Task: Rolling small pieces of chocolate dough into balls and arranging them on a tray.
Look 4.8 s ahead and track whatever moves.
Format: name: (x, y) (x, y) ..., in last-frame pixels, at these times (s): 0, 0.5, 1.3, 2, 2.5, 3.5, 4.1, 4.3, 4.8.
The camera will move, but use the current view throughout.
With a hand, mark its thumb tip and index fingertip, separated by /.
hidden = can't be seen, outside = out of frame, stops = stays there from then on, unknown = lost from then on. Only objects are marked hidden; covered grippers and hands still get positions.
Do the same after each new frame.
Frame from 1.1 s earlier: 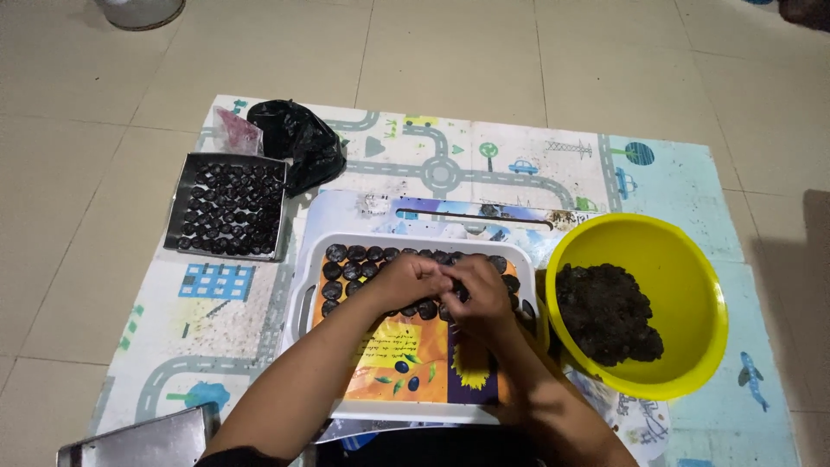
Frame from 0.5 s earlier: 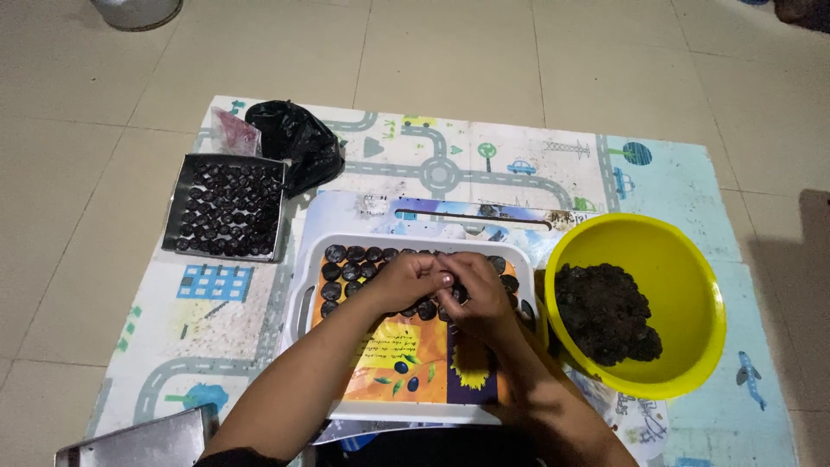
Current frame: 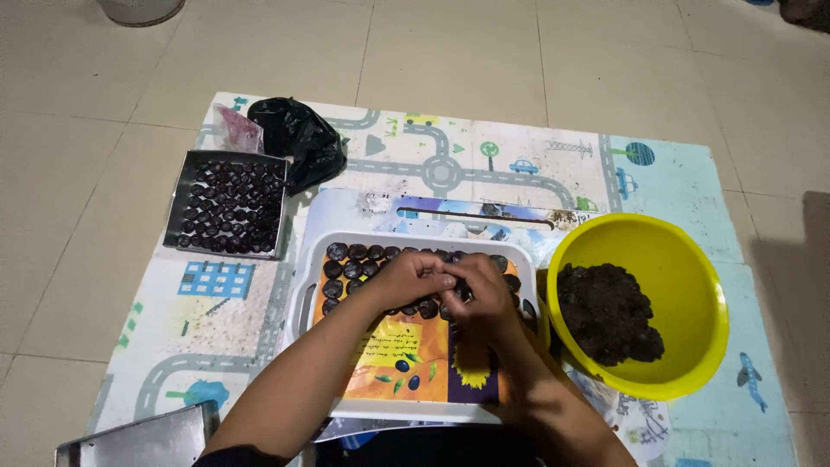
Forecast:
left hand: (450, 284)/(445, 286) (452, 283)/(443, 292) (450, 269)/(451, 272) (448, 269)/(451, 258) (451, 277)/(451, 263) (452, 271)/(454, 260) (445, 273)/(449, 252) (445, 271)/(448, 251) (444, 268)/(448, 259)
right hand: (445, 283)/(445, 268) (448, 281)/(443, 264) (453, 274)/(449, 257) (458, 271)/(463, 259) (456, 276)/(459, 266) (453, 275)/(459, 261) (460, 270)/(462, 253) (459, 273)/(462, 260) (454, 274)/(455, 260)

